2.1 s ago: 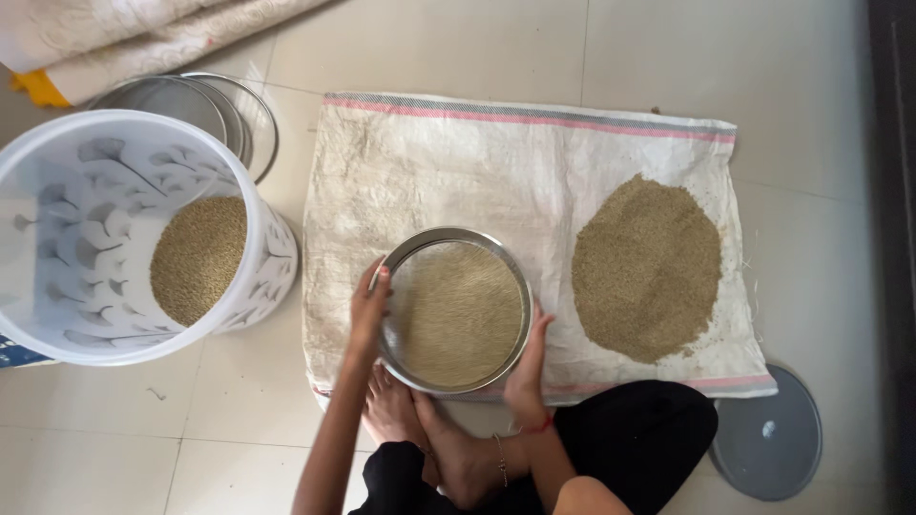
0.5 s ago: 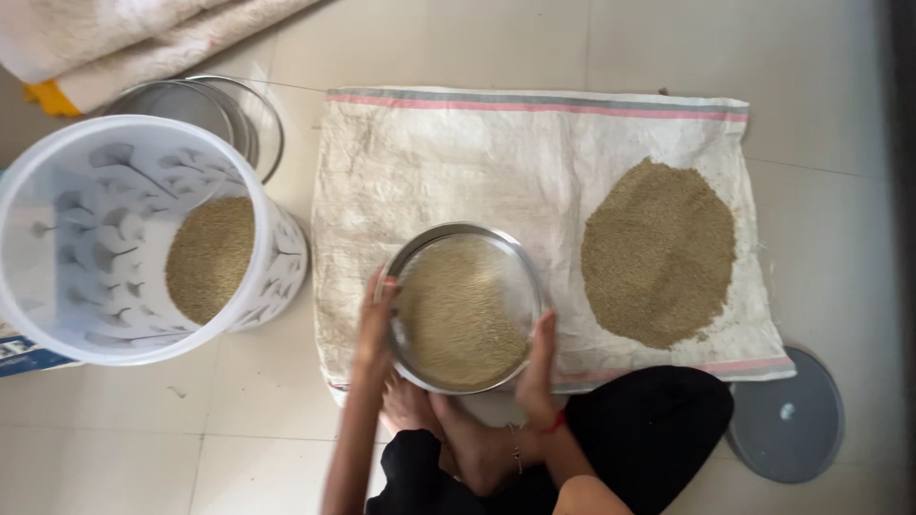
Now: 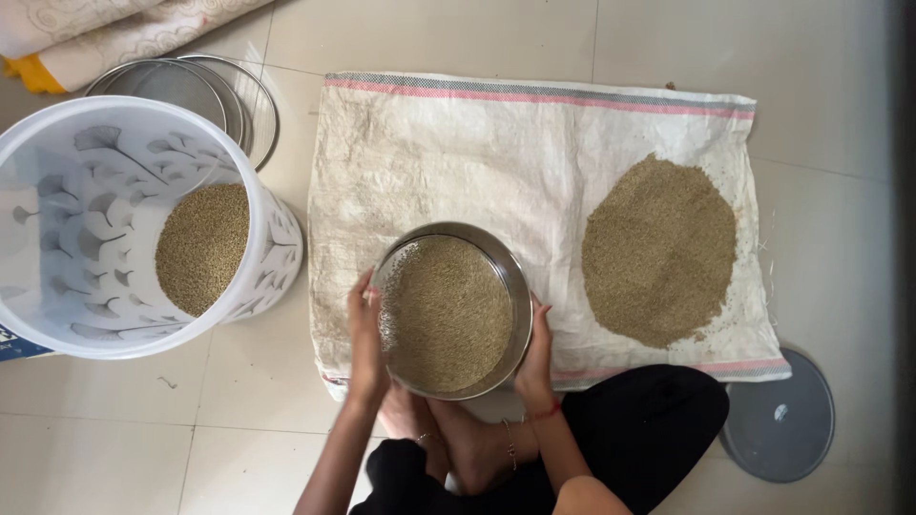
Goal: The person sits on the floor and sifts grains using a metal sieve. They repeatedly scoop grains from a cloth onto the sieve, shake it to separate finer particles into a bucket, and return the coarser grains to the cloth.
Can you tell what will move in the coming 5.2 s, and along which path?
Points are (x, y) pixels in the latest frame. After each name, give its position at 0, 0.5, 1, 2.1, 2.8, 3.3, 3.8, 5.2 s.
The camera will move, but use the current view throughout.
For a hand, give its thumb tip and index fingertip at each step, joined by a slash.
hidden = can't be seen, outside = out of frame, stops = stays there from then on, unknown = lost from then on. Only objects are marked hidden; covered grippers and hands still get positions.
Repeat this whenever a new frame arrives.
round metal sieve: (451, 310) (468, 306) (473, 314) (486, 323) (490, 317) (488, 311) stops
left hand: (377, 290)/(368, 269) (377, 299)/(381, 279) (385, 305)/(394, 284) (407, 302)/(409, 284) (407, 304)/(411, 286) (395, 296)/(415, 276) (384, 292)/(407, 272) (417, 300)/(408, 280)
right hand: (549, 303)/(526, 289) (548, 306)/(550, 284) (599, 316)/(561, 288) (587, 310)/(554, 294) (585, 305)/(556, 288) (598, 307)/(565, 287) (596, 305)/(561, 283) (588, 306)/(559, 284)

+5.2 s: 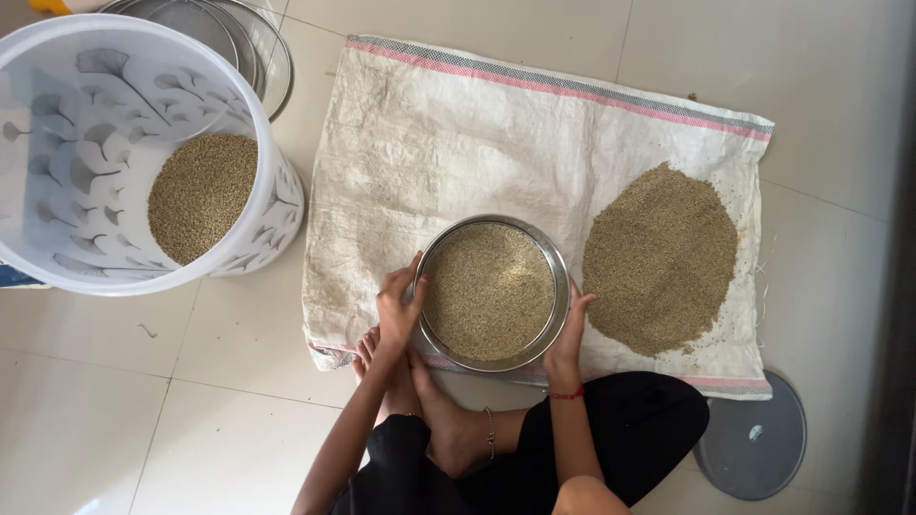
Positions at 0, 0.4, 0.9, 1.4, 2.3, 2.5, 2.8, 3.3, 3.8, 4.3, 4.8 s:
left hand: (424, 274)/(417, 252) (392, 268)/(413, 260) (380, 271)/(404, 259) (380, 270)/(405, 263) (384, 270)/(406, 265) (383, 269)/(405, 265) (383, 269)/(404, 265) (385, 270)/(405, 266) (385, 271)/(407, 267) (386, 269)/(409, 266) (433, 280)/(417, 256)
right hand: (597, 297)/(566, 272) (479, 310)/(507, 269) (437, 283)/(466, 249) (427, 293)/(450, 252) (430, 315)/(431, 279) (431, 325)/(426, 288) (434, 329)/(426, 293) (460, 281)/(474, 245) (484, 271)/(500, 241) (472, 275)/(485, 242) (495, 271)/(508, 234)

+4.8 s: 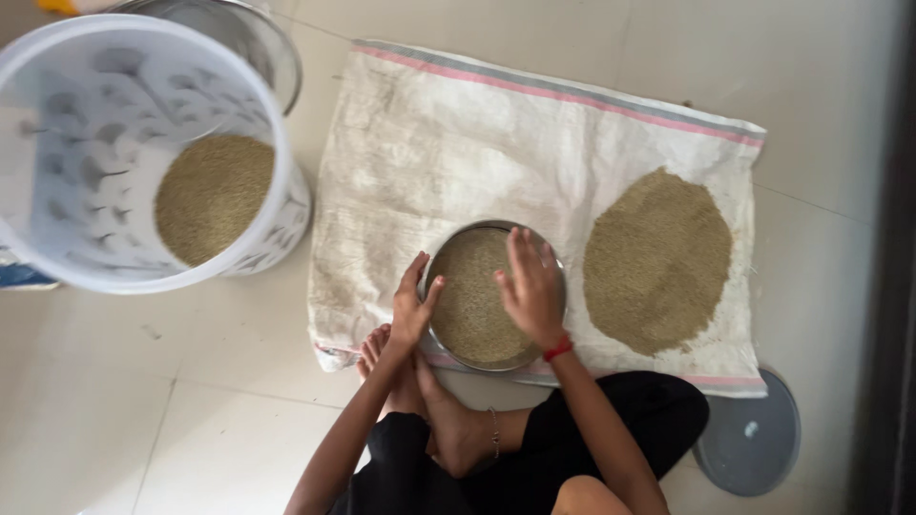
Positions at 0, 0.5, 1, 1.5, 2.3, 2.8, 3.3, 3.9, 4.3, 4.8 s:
round metal sieve: (492, 295) (508, 283) (522, 276) (517, 281) (519, 289) stops
left hand: (439, 278)/(423, 256) (440, 254)/(436, 232) (445, 244)/(443, 218) (441, 238)/(442, 215) (446, 243)/(450, 219) (448, 246)/(451, 218) (451, 245)/(452, 219) (453, 245)/(453, 220) (448, 246)/(451, 222) (443, 248)/(444, 223)
right hand: (500, 270)/(514, 234) (586, 278)/(574, 267) (621, 273)/(602, 259) (499, 346)/(491, 358) (497, 225)/(464, 245) (456, 323)/(445, 266) (463, 353)/(441, 303) (462, 355)/(437, 312) (458, 337)/(433, 292) (468, 320)/(460, 264)

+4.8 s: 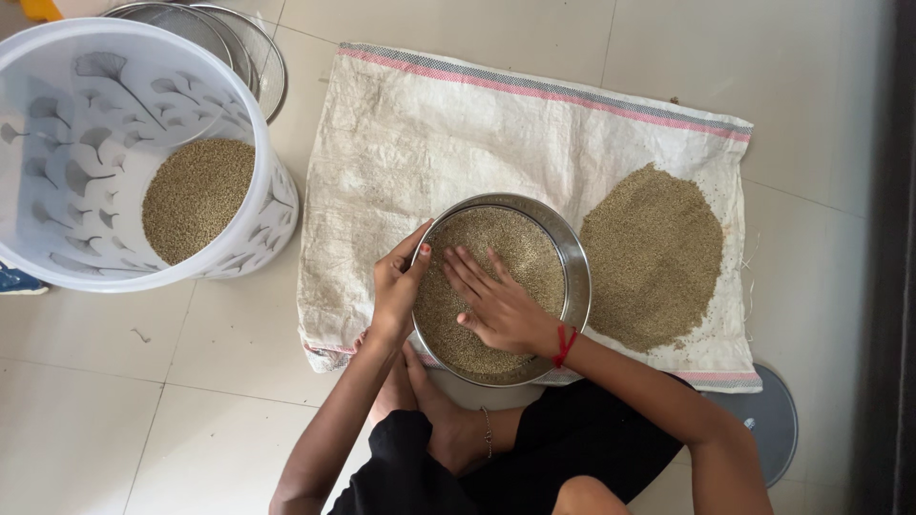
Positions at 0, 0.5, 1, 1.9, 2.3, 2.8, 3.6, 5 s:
round metal sieve: (499, 289) (499, 288) (498, 310) (502, 308) (501, 299) (491, 284) (459, 280) (432, 284)
left hand: (428, 248)/(429, 222) (428, 249)/(429, 223) (453, 244)/(461, 227) (449, 249)/(457, 230) (443, 248)/(446, 225) (415, 251)/(415, 227) (383, 249)/(383, 232) (341, 232)/(368, 231)
right hand: (454, 318)/(446, 263) (477, 299)/(487, 242) (462, 381)/(426, 340) (445, 336)/(431, 286) (450, 317)/(447, 265) (520, 286)/(532, 227) (550, 285)/(539, 270) (547, 282)/(530, 270)

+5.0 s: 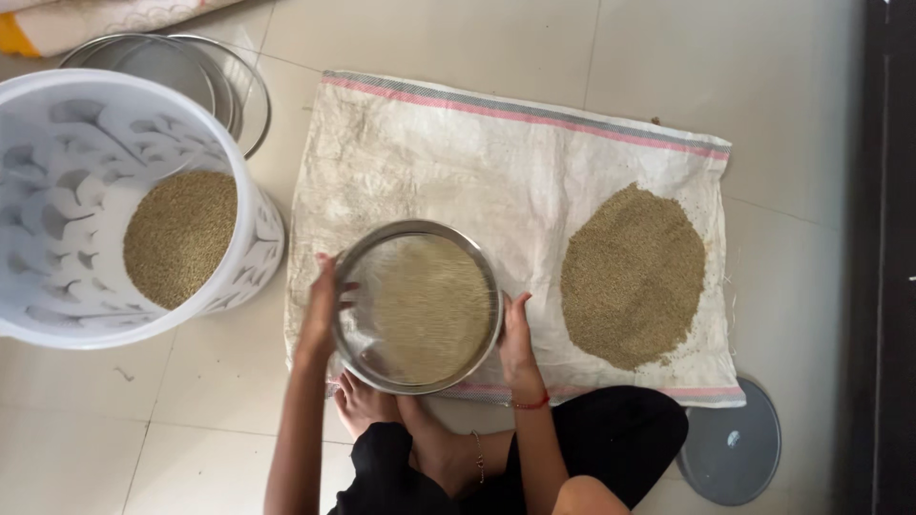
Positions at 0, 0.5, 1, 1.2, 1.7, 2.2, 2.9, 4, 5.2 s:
round metal sieve: (417, 306) (424, 292) (486, 300) (431, 293) (470, 302) (476, 298) (459, 317) (463, 309) (459, 252)
left hand: (324, 259)/(352, 254) (340, 250)/(353, 247) (411, 255)/(421, 248) (354, 249)/(368, 249) (403, 260)/(400, 249) (391, 255)/(401, 248) (415, 242)/(423, 237) (406, 269)/(405, 265) (371, 226)/(355, 200)
right hand: (530, 303)/(514, 288) (555, 288)/(506, 276) (592, 291)/(545, 282) (534, 286)/(506, 275) (555, 289)/(531, 281) (563, 299)/(543, 278) (494, 239)/(487, 229) (558, 285)/(521, 284) (542, 277)/(541, 239)

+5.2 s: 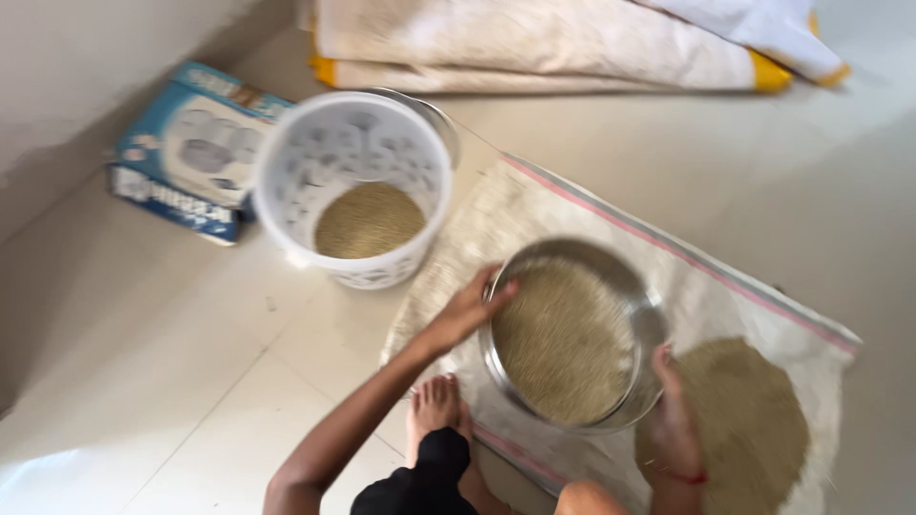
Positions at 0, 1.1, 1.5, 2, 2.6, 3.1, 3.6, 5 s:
round metal sieve: (572, 333) (239, 104) (251, 141) (254, 150) (279, 148) (536, 227) (541, 347) (537, 355)
left hand: (510, 285)/(497, 264) (208, 170)/(101, 64) (144, 136)/(111, 106) (138, 144)/(108, 135) (168, 144)/(157, 148) (465, 201)/(466, 155) (502, 307)/(487, 299) (717, 368)/(730, 379)
right hand: (647, 384)/(651, 349) (346, 150)/(339, 51) (351, 141)/(354, 93) (346, 151)/(361, 110) (374, 138)/(393, 119) (590, 275)/(603, 246) (594, 374)/(592, 374) (757, 435)/(745, 408)

